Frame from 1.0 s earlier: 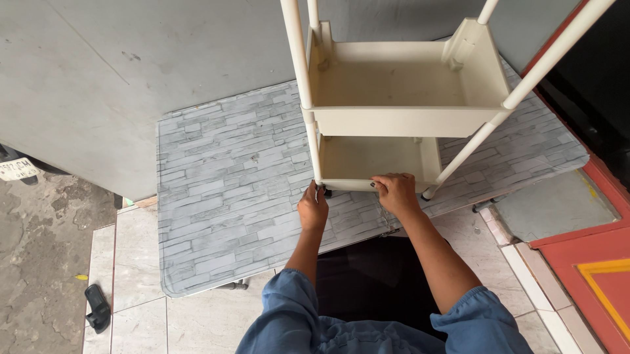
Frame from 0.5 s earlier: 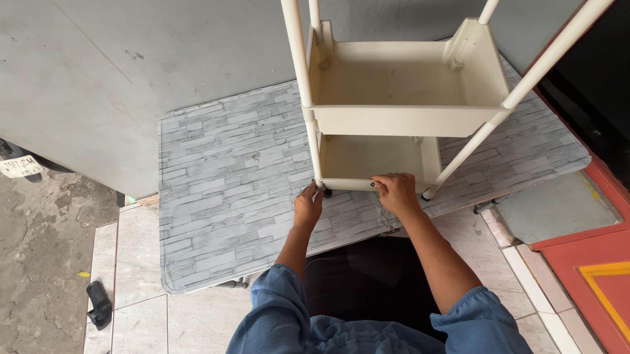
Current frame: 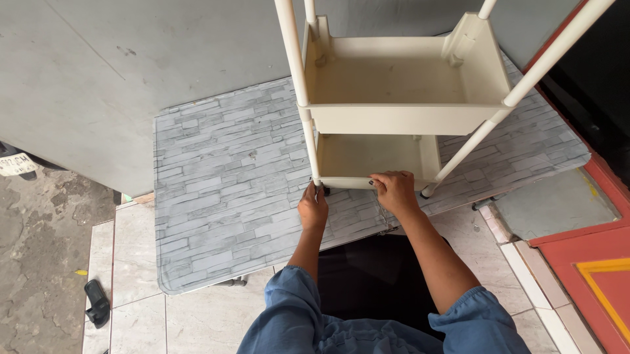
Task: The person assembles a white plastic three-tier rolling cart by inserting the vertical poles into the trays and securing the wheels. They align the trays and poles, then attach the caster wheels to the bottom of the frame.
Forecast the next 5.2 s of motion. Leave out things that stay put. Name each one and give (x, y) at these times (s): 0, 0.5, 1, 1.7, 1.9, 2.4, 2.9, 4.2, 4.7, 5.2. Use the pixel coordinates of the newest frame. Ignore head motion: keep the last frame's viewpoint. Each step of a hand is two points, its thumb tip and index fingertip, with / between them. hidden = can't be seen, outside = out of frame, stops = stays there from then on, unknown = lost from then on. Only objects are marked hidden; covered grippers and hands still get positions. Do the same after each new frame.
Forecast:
white plastic tiered rolling cart: (392, 111) (390, 110) (391, 110) (388, 112) (388, 111) (389, 113) (385, 111) (379, 110) stops
left hand: (320, 189)/(316, 181) (320, 190)/(317, 182) (327, 193)/(315, 182) (328, 193)/(315, 183) (325, 194)/(315, 185) (325, 187)/(312, 188) (323, 190)/(315, 186) (359, 181)/(361, 177) stops
right hand: (374, 181)/(371, 178) (374, 181)/(370, 179) (373, 180)/(369, 178) (373, 181)/(370, 179) (372, 181)/(369, 178) (373, 182)/(369, 179) (371, 182)/(368, 178) (407, 196)/(421, 191) (410, 199)/(418, 192) (409, 200)/(416, 193)

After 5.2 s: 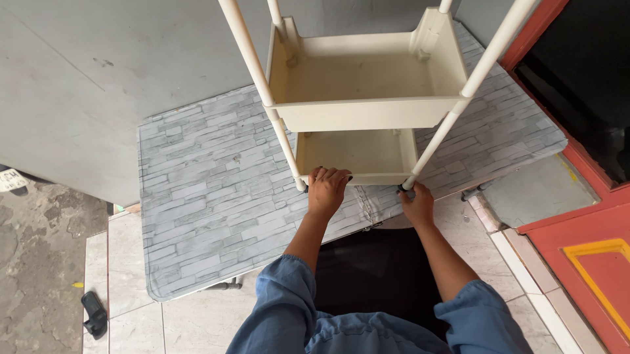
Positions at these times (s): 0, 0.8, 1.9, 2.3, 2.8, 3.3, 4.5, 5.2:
white plastic tiered rolling cart: (362, 107) (365, 107) (364, 108) (367, 107) (369, 108) (329, 111) (297, 100) (277, 84)
left hand: (346, 177)/(348, 174) (348, 177)/(350, 175) (348, 177)/(349, 173) (323, 191)/(324, 181) (306, 189)/(302, 180) (281, 194)/(279, 188) (256, 191)/(254, 185) (242, 177)/(241, 174)
right hand: (399, 193)/(405, 185) (408, 185)/(411, 177) (410, 184)/(409, 179) (410, 185)/(411, 178) (412, 184)/(414, 178) (384, 178)/(382, 174) (354, 159)/(353, 155) (336, 143)/(336, 139)

